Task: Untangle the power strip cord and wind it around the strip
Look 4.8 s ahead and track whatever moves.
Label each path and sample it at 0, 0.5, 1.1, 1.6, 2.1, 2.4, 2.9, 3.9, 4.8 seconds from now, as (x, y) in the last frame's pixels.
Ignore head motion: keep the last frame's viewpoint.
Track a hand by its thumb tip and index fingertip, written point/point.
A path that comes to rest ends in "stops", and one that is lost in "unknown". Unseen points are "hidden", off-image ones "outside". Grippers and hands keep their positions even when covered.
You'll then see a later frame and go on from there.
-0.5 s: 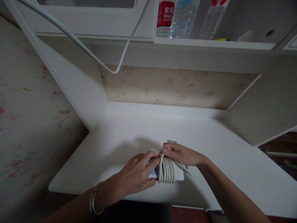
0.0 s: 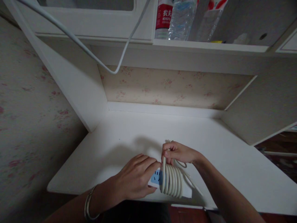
white power strip with cord: (169, 181) (156, 146) (149, 140) (161, 178) (157, 149) (155, 143) (158, 151) (156, 156) (183, 195)
left hand: (155, 184)/(161, 168) (144, 153)/(147, 138) (143, 145)/(145, 136) (147, 181)/(155, 167) (146, 158)/(150, 139) (148, 151)/(149, 136) (148, 158)/(152, 140) (152, 165)/(154, 150) (163, 196)/(176, 184)
right hand: (164, 155)/(166, 159) (156, 155)/(157, 157) (155, 155)/(160, 156) (155, 138)/(164, 140) (156, 157)/(155, 163) (155, 166)/(150, 162) (155, 162)/(152, 162) (173, 186)/(167, 182) (158, 159)/(160, 157)

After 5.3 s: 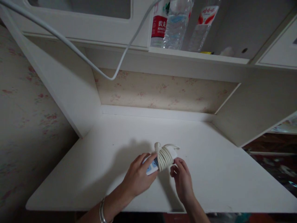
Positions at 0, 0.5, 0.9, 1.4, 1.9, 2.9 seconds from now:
white power strip with cord: (161, 159) (172, 149) (183, 141) (188, 134) (189, 135) (190, 131)
left hand: (155, 170)/(158, 154) (166, 162)/(169, 149) (180, 159)/(179, 141) (189, 148)/(186, 134) (189, 148)/(188, 135) (185, 134)/(186, 136)

